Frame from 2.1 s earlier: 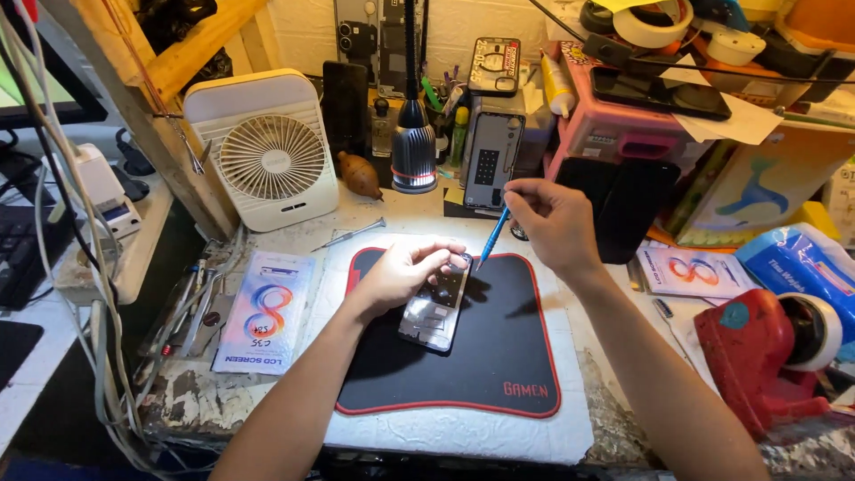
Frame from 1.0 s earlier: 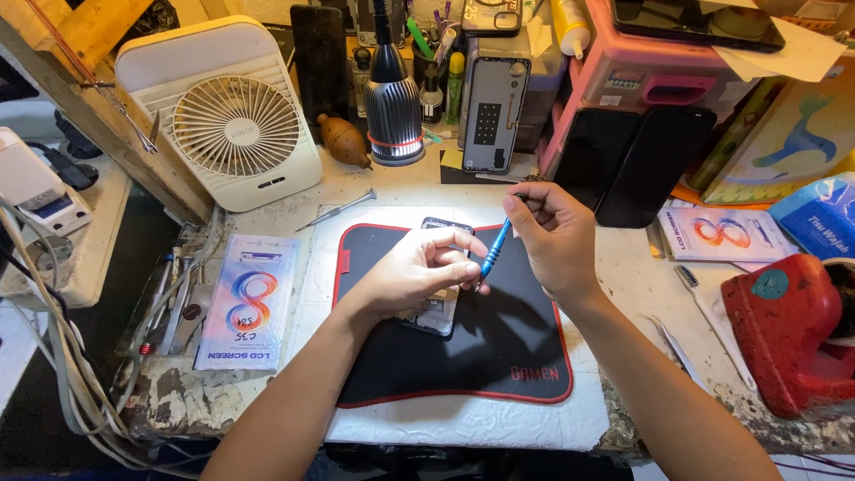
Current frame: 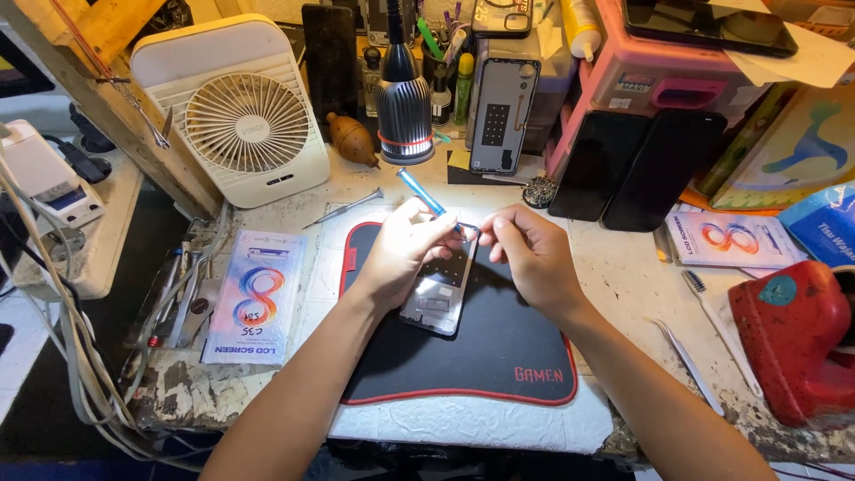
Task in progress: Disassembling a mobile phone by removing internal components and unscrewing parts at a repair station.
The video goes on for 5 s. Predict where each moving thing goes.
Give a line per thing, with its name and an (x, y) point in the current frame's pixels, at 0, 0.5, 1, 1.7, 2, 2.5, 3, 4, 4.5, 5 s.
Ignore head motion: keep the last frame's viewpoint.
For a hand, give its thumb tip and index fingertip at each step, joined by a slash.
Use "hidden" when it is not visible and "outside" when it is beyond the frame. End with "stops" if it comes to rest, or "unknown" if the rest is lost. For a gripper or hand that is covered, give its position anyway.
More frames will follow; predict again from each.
right hand: (499, 221)/(482, 230) (472, 244)/(464, 232) (467, 248)/(458, 232) (481, 232)/(470, 238) (481, 235)/(471, 240) (482, 240)/(470, 241) (482, 245)/(472, 245) (556, 162)/(559, 171) (484, 231)/(487, 231) (470, 246)/(472, 256)

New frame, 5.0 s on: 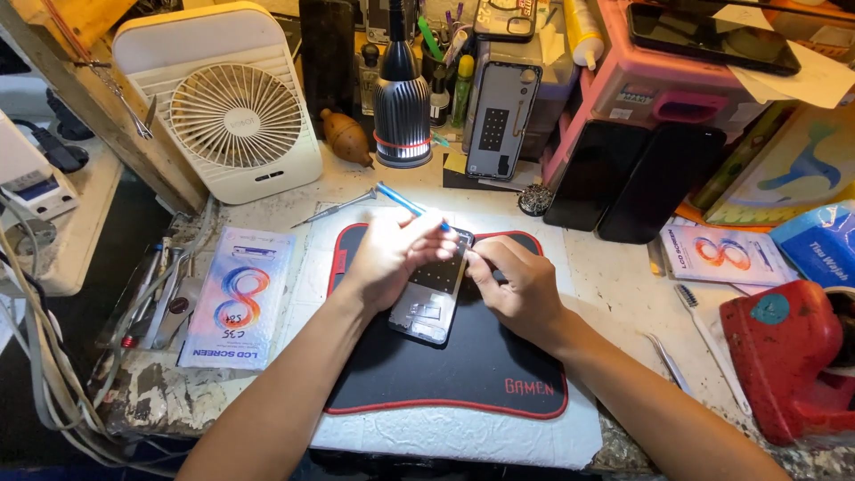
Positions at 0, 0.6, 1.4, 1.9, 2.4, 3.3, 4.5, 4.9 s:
blue metal precision tool handle: (413, 210) (432, 213) (435, 225) (437, 221) (451, 225) (518, 245) (502, 237) (490, 231)
small metal tool tip: hidden (471, 254) (489, 240) (493, 244) (496, 256) (502, 279) stops
left hand: (442, 213)/(449, 225) (442, 215)/(462, 236) (462, 242)/(478, 241) (461, 239)/(477, 246) (479, 260)/(481, 268) (482, 265)/(486, 257) (471, 248)/(471, 245) (459, 244)/(464, 240)
right hand: (467, 251)/(468, 262) (476, 261)/(478, 274) (495, 244)/(494, 256) (499, 248)/(497, 262) (503, 265)/(510, 271) (498, 257)/(521, 224) (518, 256)/(523, 201) (538, 223)/(527, 234)

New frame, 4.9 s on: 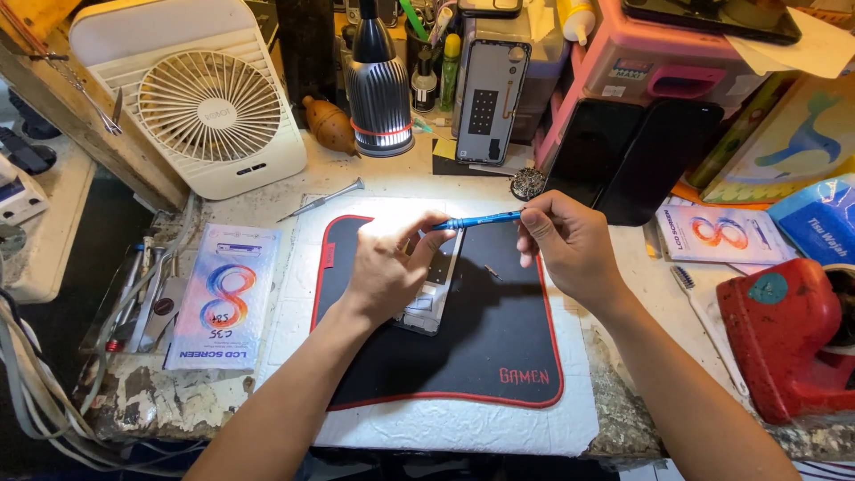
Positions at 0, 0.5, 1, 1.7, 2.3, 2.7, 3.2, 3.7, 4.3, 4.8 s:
blue metal precision tool handle: (477, 222) (488, 232) (427, 223) (418, 205) (427, 223) (423, 220) (419, 217) (366, 193) (378, 201) (375, 198)
opened phone chassis: (432, 278) (432, 278) (432, 278) (432, 278) (432, 278) (432, 278) (432, 278) (424, 276) (417, 272) (412, 269)
small metal tool tip: (490, 271) (490, 271) (483, 259) (473, 240) (478, 240) (473, 239) (471, 236) hidden hidden hidden
left hand: (445, 237)/(450, 232) (450, 247)/(452, 240) (423, 227)/(432, 215) (434, 213)/(436, 215) (459, 238)/(455, 222) (453, 235)/(450, 222) (448, 231)/(450, 218) (391, 208)/(395, 211) (396, 220)/(403, 221) (390, 217)/(395, 217)
right hand: (527, 212)/(515, 224) (527, 210)/(526, 253) (494, 272)/(490, 257) (478, 246)/(472, 237) (479, 246)/(479, 236) (475, 253)/(486, 216) (478, 246)/(478, 242) (463, 278)/(449, 269) (441, 292)/(442, 286) (448, 270)/(454, 226)

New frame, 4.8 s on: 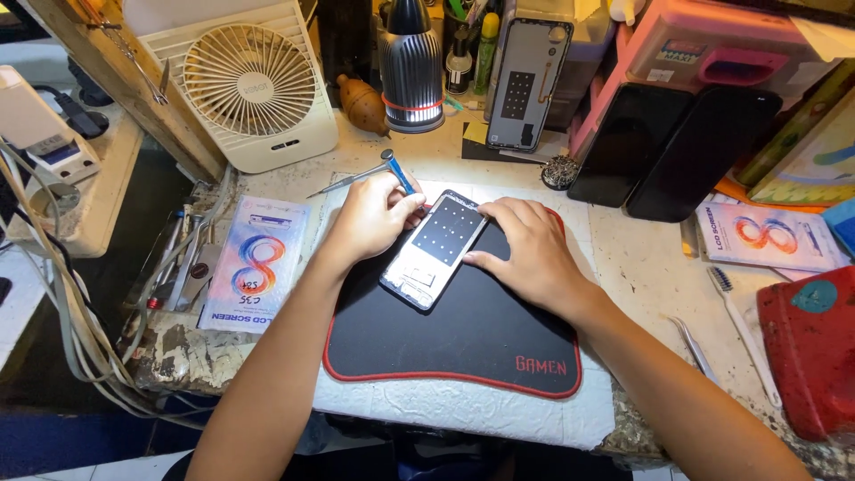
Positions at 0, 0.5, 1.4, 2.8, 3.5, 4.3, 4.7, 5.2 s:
blue metal precision tool handle: (402, 178) (397, 172) (435, 208) (448, 211) (425, 226) (364, 247) (355, 252) (370, 240)
opened phone chassis: (434, 250) (440, 247) (441, 277) (437, 280) (447, 279) (438, 281) stops
left hand: (416, 198)/(421, 198) (422, 186)/(427, 186) (450, 225)/(453, 224) (458, 229)/(447, 233) (432, 245)/(427, 247) (373, 266)/(373, 269) (368, 270)/(366, 270) (383, 258)/(385, 257)
right hand: (470, 254)/(479, 210) (467, 258)/(485, 211) (466, 302)/(458, 278) (472, 302)/(449, 280) (472, 308)/(454, 284) (472, 315)/(452, 288) (470, 318)/(435, 289) (472, 318)/(435, 287)

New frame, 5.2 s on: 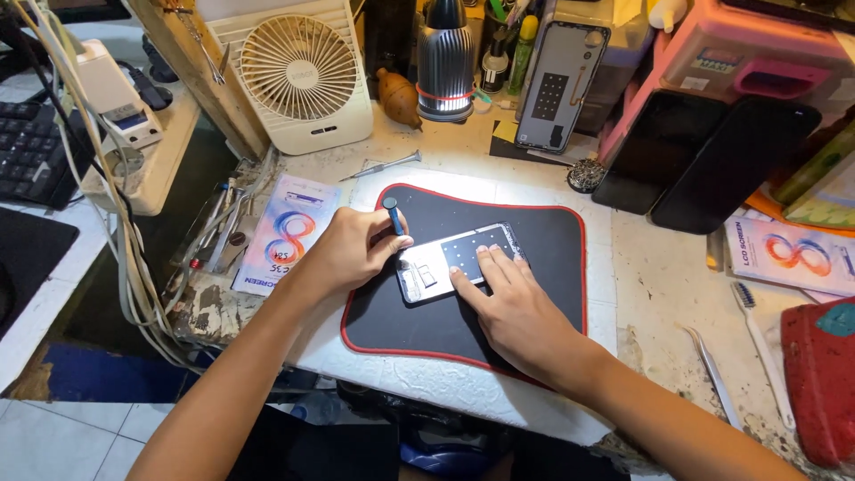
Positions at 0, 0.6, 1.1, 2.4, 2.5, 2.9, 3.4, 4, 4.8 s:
blue metal precision tool handle: (395, 220) (442, 206) (397, 215) (369, 233) (373, 235) (373, 235) (370, 234) (380, 236) (462, 200)
left hand: (405, 238)/(408, 238) (448, 224)/(445, 227) (403, 236)/(405, 236) (386, 243)/(383, 251) (388, 244)/(385, 251) (388, 248)/(378, 261) (387, 246)/(371, 265) (394, 245)/(386, 254) (465, 225)/(459, 224)
right hand: (485, 305)/(452, 272) (485, 302)/(454, 272) (477, 303)/(453, 271) (468, 301)/(454, 276) stops

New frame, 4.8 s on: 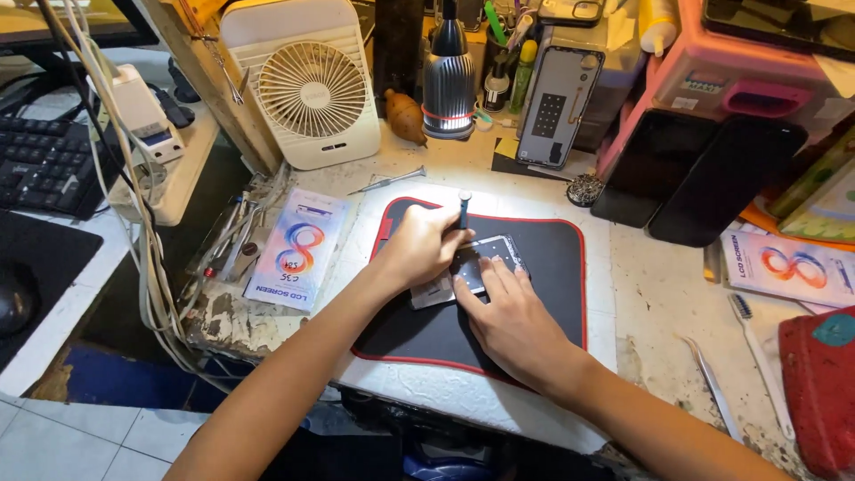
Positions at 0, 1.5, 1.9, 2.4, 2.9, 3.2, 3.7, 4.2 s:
blue metal precision tool handle: (464, 212) (518, 205) (520, 210) (521, 214) stops
left hand: (466, 236)/(460, 236) (522, 226)/(510, 225) (526, 226)/(512, 232) (528, 229)/(512, 235) stops
right hand: (471, 309)/(456, 288) (466, 308)/(465, 296) (467, 312)/(463, 291) (468, 313)/(463, 293) (470, 312)/(469, 301) stops

